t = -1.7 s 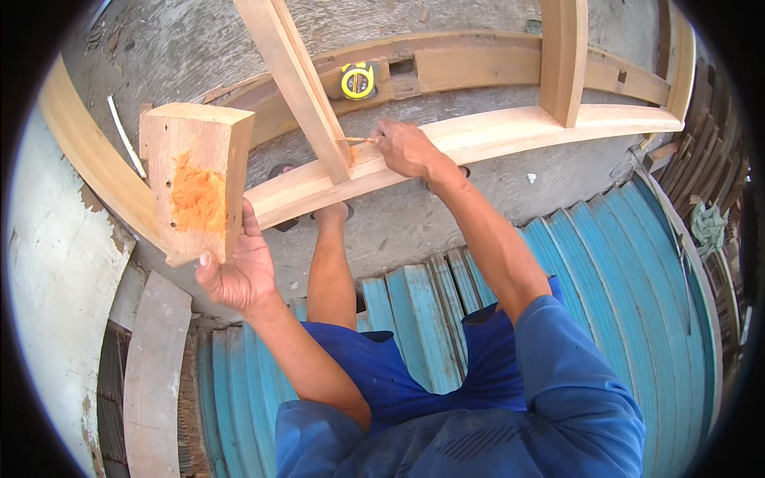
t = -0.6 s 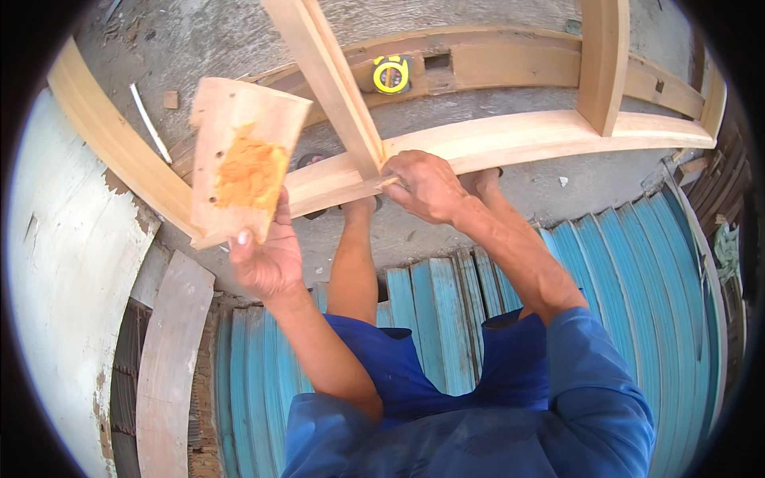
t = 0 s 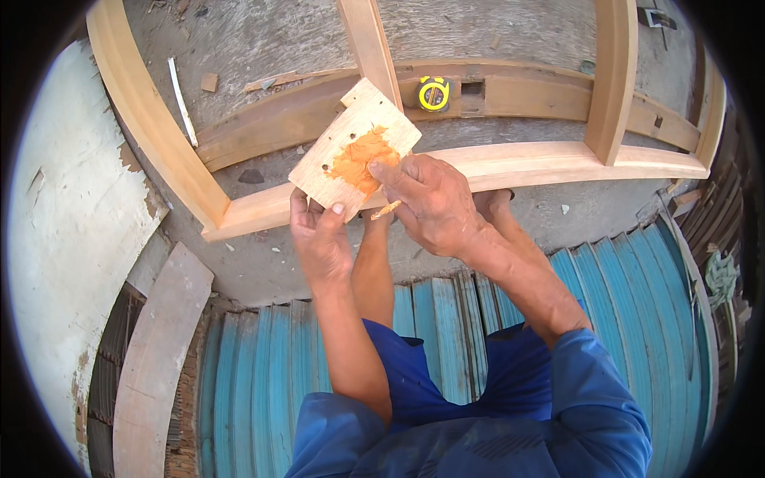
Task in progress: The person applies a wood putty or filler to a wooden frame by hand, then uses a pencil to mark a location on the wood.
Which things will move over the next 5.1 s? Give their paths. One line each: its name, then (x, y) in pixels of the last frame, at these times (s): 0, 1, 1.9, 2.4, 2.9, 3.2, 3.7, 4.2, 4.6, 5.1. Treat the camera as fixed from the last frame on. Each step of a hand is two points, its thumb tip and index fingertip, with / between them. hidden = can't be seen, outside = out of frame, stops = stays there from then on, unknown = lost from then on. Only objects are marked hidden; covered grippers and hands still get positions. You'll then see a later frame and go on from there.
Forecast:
wooden block with orange putty: (355, 152) (320, 157) (319, 158) (320, 156) (325, 154) (325, 156) (328, 156) (336, 152) (358, 152) (336, 146)
thin wooden applicator stick: (386, 210) (393, 219) (416, 161) (410, 163) (413, 162) (427, 154) (425, 151) (444, 146) (444, 176) (398, 204)
left hand: (339, 205)/(312, 170) (307, 216)/(282, 183) (307, 216)/(284, 183) (307, 216)/(284, 181) (310, 214)/(285, 178) (309, 215)/(284, 179) (312, 217)/(286, 180) (319, 213)/(292, 175) (336, 208)/(311, 170) (318, 205)/(294, 167)
right hand: (396, 203)/(377, 170) (406, 224)/(400, 195) (409, 189)/(433, 170) (403, 188)/(426, 165) (407, 183)/(430, 160) (416, 180)/(434, 154) (403, 189)/(431, 142) (421, 164)/(454, 137) (437, 188)/(441, 159) (407, 211)/(402, 192)

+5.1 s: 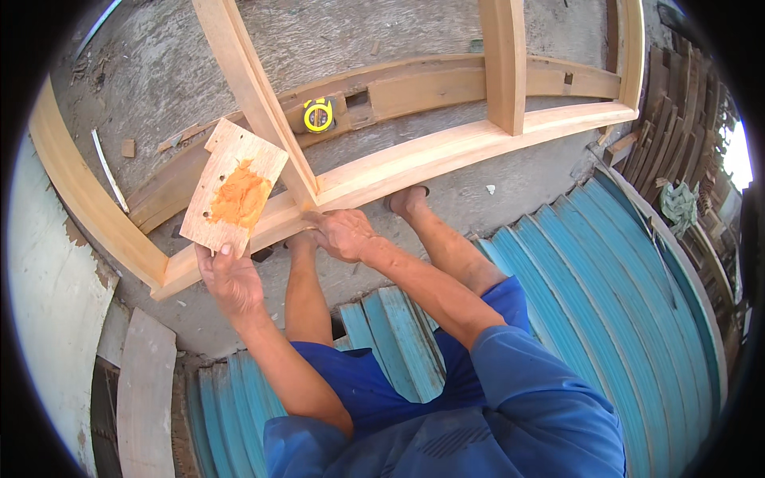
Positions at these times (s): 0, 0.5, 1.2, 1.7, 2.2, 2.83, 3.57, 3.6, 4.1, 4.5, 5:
wooden block with orange putty: (234, 188) (239, 187) (268, 203) (459, 242) (589, 282) (620, 308) (479, 182) (473, 169) (424, 157) (391, 163) (370, 166)
thin wooden applicator stick: (312, 227) (327, 178) (412, 190) (527, 311) (618, 344) (624, 363) (584, 157) (570, 149) hidden hidden hidden
left hand: (226, 247)/(205, 216) (228, 250)/(207, 219) (255, 273)/(229, 233) (418, 354)/(353, 261) (547, 392)/(495, 330) (563, 409)/(526, 352) (487, 262)/(422, 214) (482, 249)/(422, 206) (432, 210)/(388, 190) (403, 216)/(359, 195) (385, 217)/(342, 196)
right hand: (322, 231)/(314, 214) (320, 209)/(342, 187) (407, 214)/(408, 202) (543, 320)/(559, 313) (620, 341)/(626, 334) (626, 361)/(630, 351) (602, 165)/(599, 155) (589, 162)/(586, 151) (514, 126)/(507, 118) (506, 127)/(498, 119) (510, 117)/(510, 119)

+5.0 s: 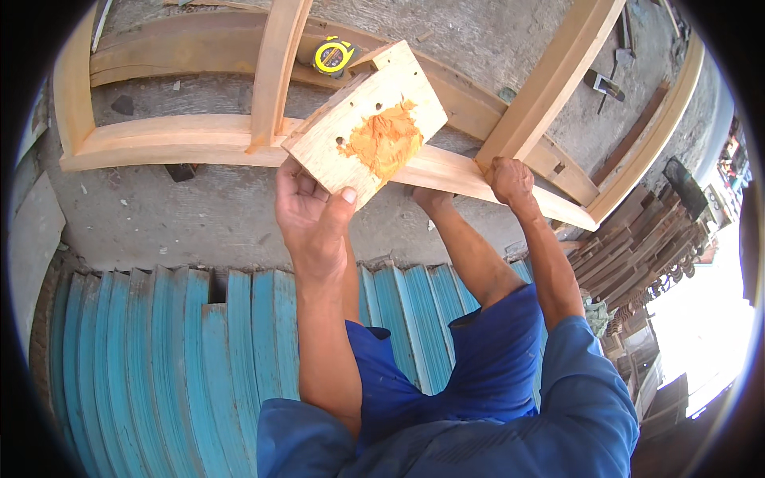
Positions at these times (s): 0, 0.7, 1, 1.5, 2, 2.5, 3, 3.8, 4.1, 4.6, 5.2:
wooden block with orange putty: (367, 127) (370, 118) (374, 115) (375, 113) (376, 111) (378, 111) (383, 109) (384, 109) (387, 106) (396, 107) (402, 111)
right hand: (495, 170)/(494, 171) (488, 165)/(490, 166) (491, 185)/(490, 181) (491, 170)/(490, 170) (499, 178)/(497, 175) (497, 181)/(496, 181) (488, 167)/(489, 169) (489, 177)/(489, 177) (495, 190)/(494, 188) (497, 189)/(495, 186) (484, 181)/(483, 179)

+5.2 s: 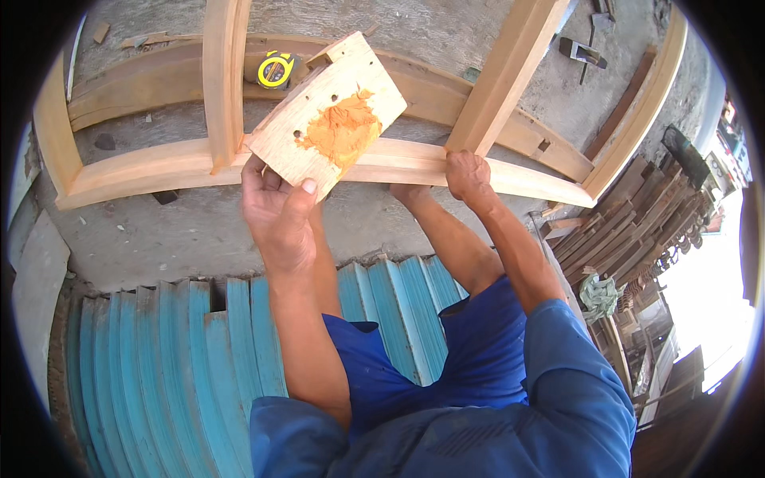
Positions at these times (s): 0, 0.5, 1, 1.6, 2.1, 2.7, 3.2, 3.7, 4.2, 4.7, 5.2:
thin wooden applicator stick: hidden hidden hidden hidden hidden (469, 160) (467, 164) (464, 159) (462, 153) (469, 150) (477, 146)
right hand: (457, 167)/(456, 165) (453, 149)/(453, 148) (457, 144)/(458, 143) (474, 179)/(472, 177) (472, 155)/(471, 156) (480, 167)/(475, 158) (479, 168)/(475, 163) (466, 172)/(466, 173) (481, 157)/(479, 160) (473, 147)/(470, 146) (463, 138)/(464, 139)

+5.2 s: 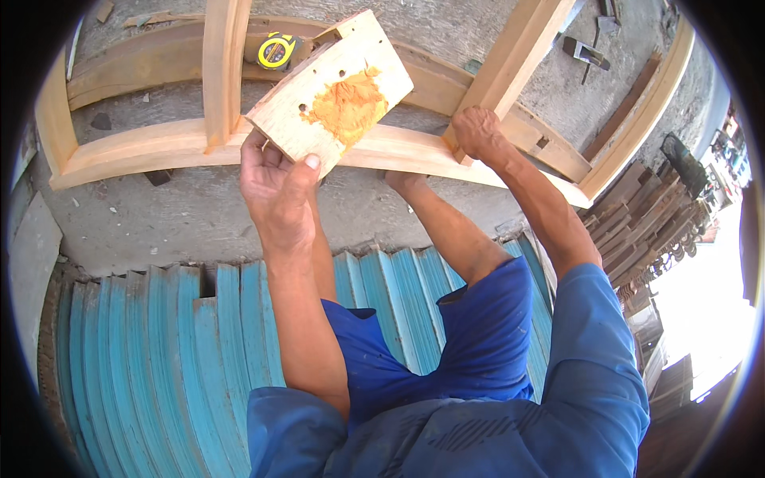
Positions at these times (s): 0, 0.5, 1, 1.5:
wooden block with orange putty: (332, 95) (340, 95) (434, 174) (571, 139)
right hand: (463, 129)/(464, 130) (509, 139)/(504, 137) (484, 178)/(461, 154) (589, 181)/(581, 151)

